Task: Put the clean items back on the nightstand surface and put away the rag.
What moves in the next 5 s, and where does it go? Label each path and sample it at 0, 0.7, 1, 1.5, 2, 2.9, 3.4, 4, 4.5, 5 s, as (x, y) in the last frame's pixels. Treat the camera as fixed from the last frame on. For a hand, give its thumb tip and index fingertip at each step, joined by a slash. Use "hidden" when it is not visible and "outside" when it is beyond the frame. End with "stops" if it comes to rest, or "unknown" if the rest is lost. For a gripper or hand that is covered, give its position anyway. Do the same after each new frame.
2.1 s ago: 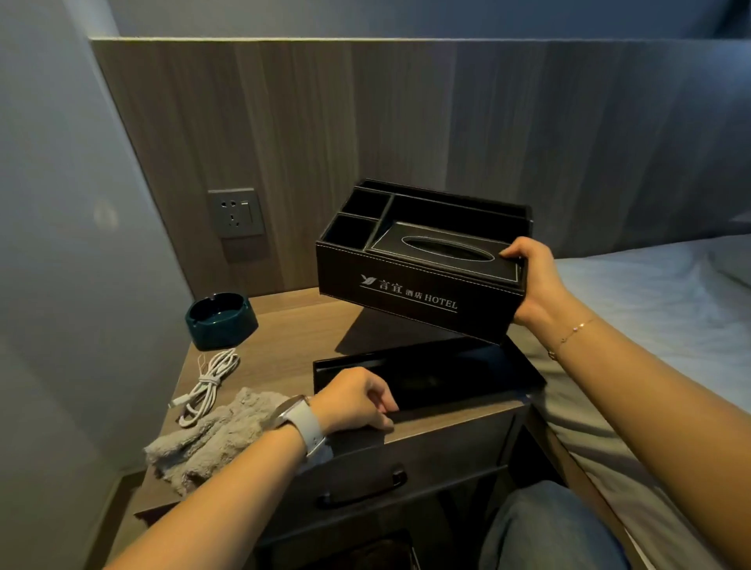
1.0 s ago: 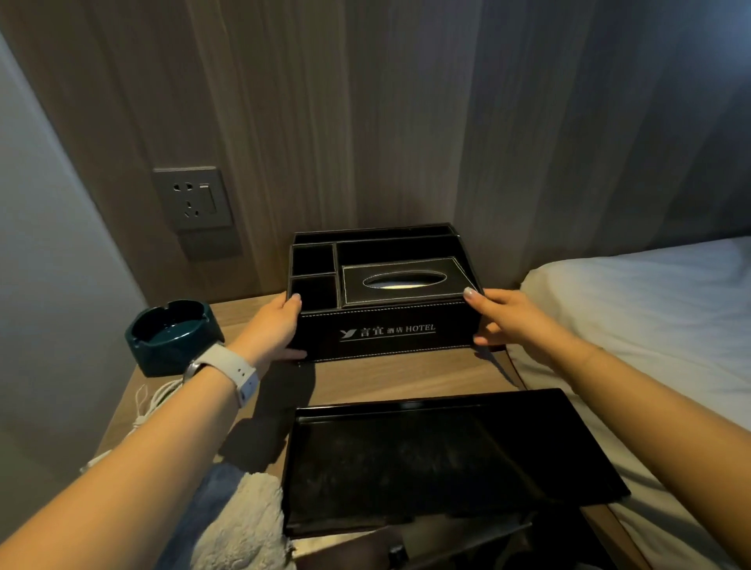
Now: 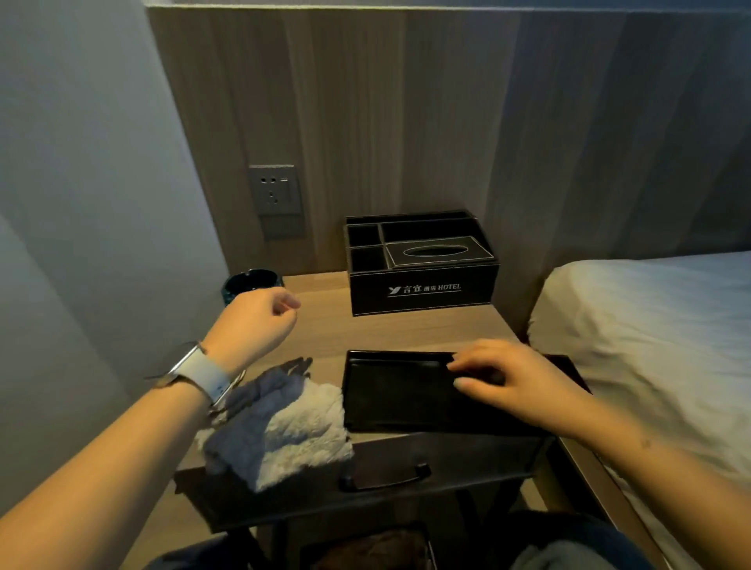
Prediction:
black rectangular tray: (446, 391) (504, 344) (479, 303) (375, 297) (199, 394) (132, 397) (217, 351) (252, 341) (260, 337) (249, 336)
gray fluffy rag: (279, 425) (331, 412) (389, 392) stops
coiled white cable: (239, 350) (239, 350) (239, 350) (246, 353) (118, 379) (45, 391) (155, 329) (220, 313) (223, 310) (243, 288)
teal ashtray: (252, 286) (252, 286) (252, 286) (252, 286) (252, 286) (251, 294) (319, 275) stops
left hand: (295, 307)/(302, 303) (341, 398)/(333, 376) (354, 333)/(350, 322) (231, 359)/(215, 351) (136, 380)/(136, 408) (83, 387)/(55, 399) (183, 337)/(163, 345) (219, 325)/(209, 325) (214, 330)/(210, 328) (251, 304)/(247, 303)
right hand: (454, 381)/(441, 361) (494, 353)/(493, 334) (465, 316)/(466, 294) (386, 319)/(379, 292) (282, 376)/(254, 366) (234, 310)/(240, 298) (304, 288)/(310, 278) (306, 291)/(306, 261) (325, 311)/(321, 291) (347, 307)/(339, 291)

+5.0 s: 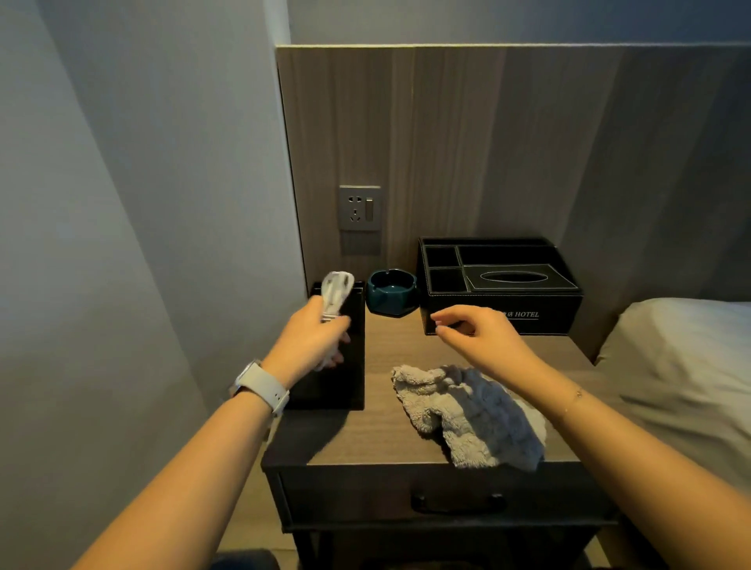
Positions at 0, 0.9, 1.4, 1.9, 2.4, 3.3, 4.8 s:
gray fluffy rag: (469, 415) (469, 415) (469, 415) (469, 415) (469, 415) (448, 399) hidden
coiled white cable: (334, 300) (464, 231) (441, 257) (445, 263) (445, 263) (445, 263) hidden
nightstand drawer with black handle: (458, 497) (458, 497) (458, 497) (458, 497) (457, 488) outside (460, 511)
left hand: (346, 316)/(341, 315) (403, 291)/(403, 273) (389, 309)/(396, 304) (386, 426)/(399, 412) outside/(346, 559) outside (383, 523)/(384, 531)
right hand: (438, 327)/(429, 310) (475, 208)/(471, 209) (448, 248)/(450, 231) (496, 456)/(485, 435) (421, 512)/(425, 500) (445, 415)/(456, 369) (527, 524)/(525, 527)

